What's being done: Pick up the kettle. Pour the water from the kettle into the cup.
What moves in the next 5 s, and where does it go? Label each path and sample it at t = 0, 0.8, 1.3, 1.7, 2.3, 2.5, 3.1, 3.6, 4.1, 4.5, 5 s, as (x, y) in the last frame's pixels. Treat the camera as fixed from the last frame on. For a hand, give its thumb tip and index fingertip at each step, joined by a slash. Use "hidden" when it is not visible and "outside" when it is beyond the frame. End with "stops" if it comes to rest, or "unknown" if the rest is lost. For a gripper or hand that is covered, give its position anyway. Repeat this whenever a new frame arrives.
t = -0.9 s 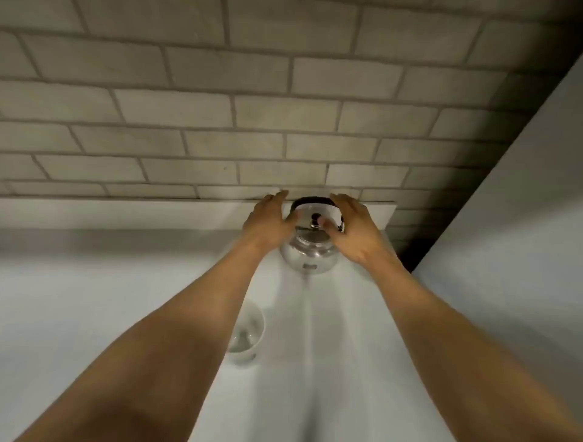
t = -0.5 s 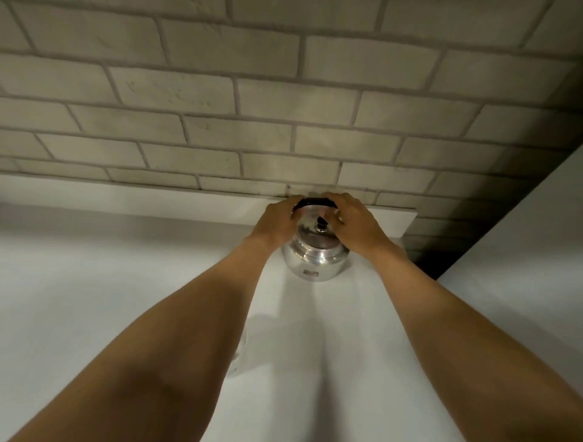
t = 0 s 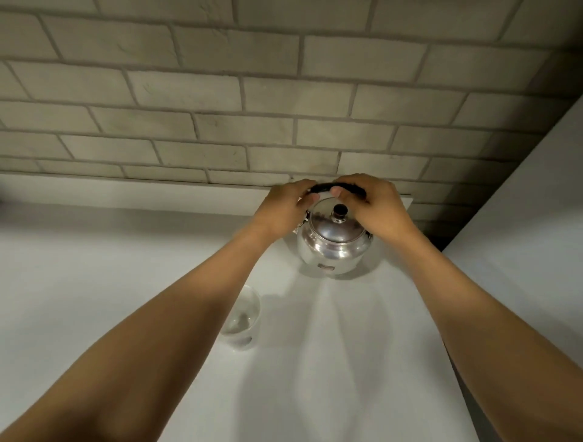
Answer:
silver kettle with black handle: (334, 235) (344, 352) (335, 338) (331, 325) (326, 316) (327, 313) (331, 306) (333, 302) (334, 299) (333, 298) (332, 294)
left hand: (314, 194)/(319, 189) (332, 363)/(331, 319) (322, 348)/(317, 304) (317, 340)/(309, 298) (316, 327)/(302, 289) (319, 322)/(302, 284) (324, 318)/(304, 280) (324, 314)/(304, 277) (325, 310)/(306, 274) stops
right hand: (335, 188)/(332, 183) (328, 292)/(330, 265) (292, 280)/(294, 259) (270, 276)/(274, 258) (244, 282)/(252, 259) (237, 282)/(246, 260) (240, 275)/(245, 259) (237, 272)/(241, 254) (237, 267)/(242, 248) (235, 267)/(241, 249) (229, 269)/(236, 249)

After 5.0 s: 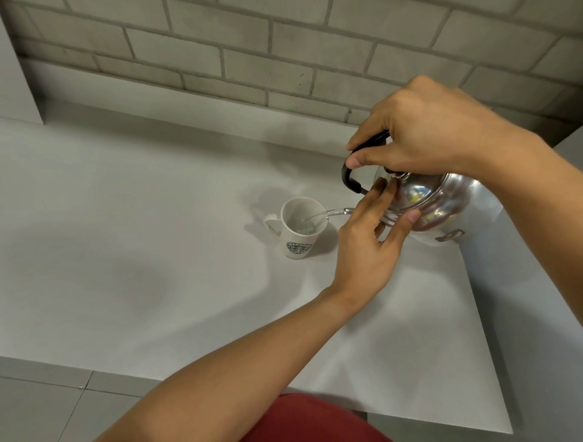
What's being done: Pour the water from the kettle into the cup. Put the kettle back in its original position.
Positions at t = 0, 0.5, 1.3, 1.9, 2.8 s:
silver kettle with black handle: (427, 194) (423, 198) (404, 229) (398, 212) (368, 162)
left hand: (407, 210)/(389, 181) (404, 211)/(386, 183) (391, 240)/(387, 208) (384, 173)/(389, 159) (354, 128)/(359, 124)
right hand: (344, 158)/(342, 146) (344, 158)/(342, 147) (395, 173)/(395, 158) (412, 167)/(416, 154) (403, 135)/(401, 123)

